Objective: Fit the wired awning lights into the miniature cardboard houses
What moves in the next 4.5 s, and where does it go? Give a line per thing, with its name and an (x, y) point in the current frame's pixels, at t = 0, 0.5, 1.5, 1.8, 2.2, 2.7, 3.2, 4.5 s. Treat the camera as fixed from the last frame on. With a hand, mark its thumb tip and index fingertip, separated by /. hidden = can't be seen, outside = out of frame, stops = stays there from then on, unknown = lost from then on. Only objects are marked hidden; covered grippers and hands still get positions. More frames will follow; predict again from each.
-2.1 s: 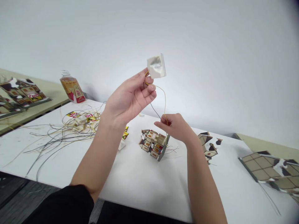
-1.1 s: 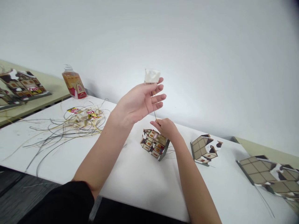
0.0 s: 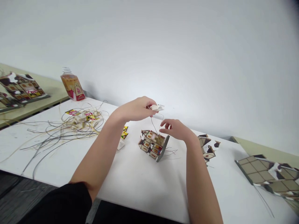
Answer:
wired striped awning light: (156, 108) (159, 107) (160, 113) (160, 119) (162, 124) (161, 130) (161, 134) (160, 137)
left hand: (158, 114)/(153, 116) (162, 115)/(159, 117) (162, 120)/(155, 121) (160, 125)/(156, 125) (161, 128)/(158, 128) (158, 134)/(159, 133) (159, 139)/(158, 137) (159, 140)/(158, 133)
right hand: (161, 130)/(161, 129) (161, 131)/(162, 132) (154, 137)/(156, 138) (160, 142)/(159, 142) (161, 133)/(162, 135) (166, 134)/(166, 128) (165, 135)/(165, 132) (164, 144)/(162, 135)

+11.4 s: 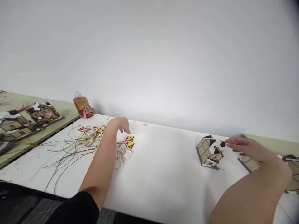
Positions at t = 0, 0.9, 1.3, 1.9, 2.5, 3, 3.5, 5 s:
miniature cardboard house: (210, 152) (210, 152) (202, 147) (175, 149) (168, 149) (167, 146) (166, 148) (176, 152)
wired striped awning light: (129, 138) (127, 132) (122, 118) (91, 82) (138, 99) (166, 128) (161, 134) (169, 134)
left hand: (130, 135)/(128, 132) (128, 134)/(127, 132) (120, 118)/(121, 113) (92, 84)/(81, 73) (135, 102)/(130, 87) (155, 128)/(165, 123) (155, 132)/(163, 131) (163, 134)/(170, 130)

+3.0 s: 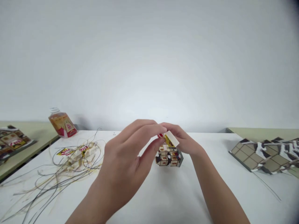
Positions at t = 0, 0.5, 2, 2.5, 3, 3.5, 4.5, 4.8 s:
miniature cardboard house: (169, 156) (167, 157) (180, 161) (180, 161) (180, 161) (180, 161) (167, 158) (165, 157)
wired striped awning light: (168, 138) (163, 145) (171, 143) (171, 144) (167, 150) (162, 151) (161, 155) (160, 155)
left hand: (156, 139)/(166, 133) (156, 143)/(164, 141) (165, 144)/(171, 139) (164, 144)/(168, 137) (162, 146)/(168, 143) (160, 149)/(164, 146) (156, 151)/(164, 149) (156, 152)/(162, 146)
right hand: (161, 136)/(158, 138) (165, 143)/(164, 145) (187, 138)/(186, 138) (184, 141)/(184, 143) (174, 145)/(173, 147) (186, 146)/(183, 146) (172, 159)/(165, 157) (172, 159)/(165, 155)

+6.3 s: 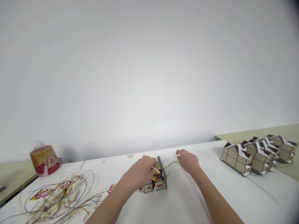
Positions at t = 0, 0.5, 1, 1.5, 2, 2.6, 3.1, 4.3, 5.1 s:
wired striped awning light: (155, 174) (156, 166) stops
left hand: (151, 170)/(155, 171) (153, 166)/(152, 172) (154, 164)/(153, 170) (157, 172)/(152, 171) (154, 168)/(151, 168) (153, 169)/(151, 169) (153, 168)/(151, 169) (154, 166)/(152, 168) (152, 169)/(152, 168)
right hand: (179, 156)/(176, 155) (160, 167)/(155, 163) (159, 175)/(155, 166) (159, 172)/(156, 165) (159, 167)/(157, 162) (159, 166)/(157, 161) (160, 167)/(156, 161) (159, 172)/(156, 169) (158, 174)/(153, 165)

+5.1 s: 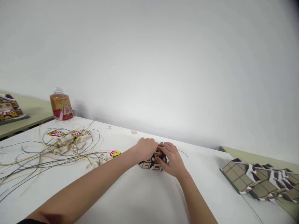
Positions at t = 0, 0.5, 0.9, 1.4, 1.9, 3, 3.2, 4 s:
right hand: (158, 157)/(157, 148) (158, 158)/(157, 149) (158, 158)/(158, 149) (158, 159)/(159, 153) stops

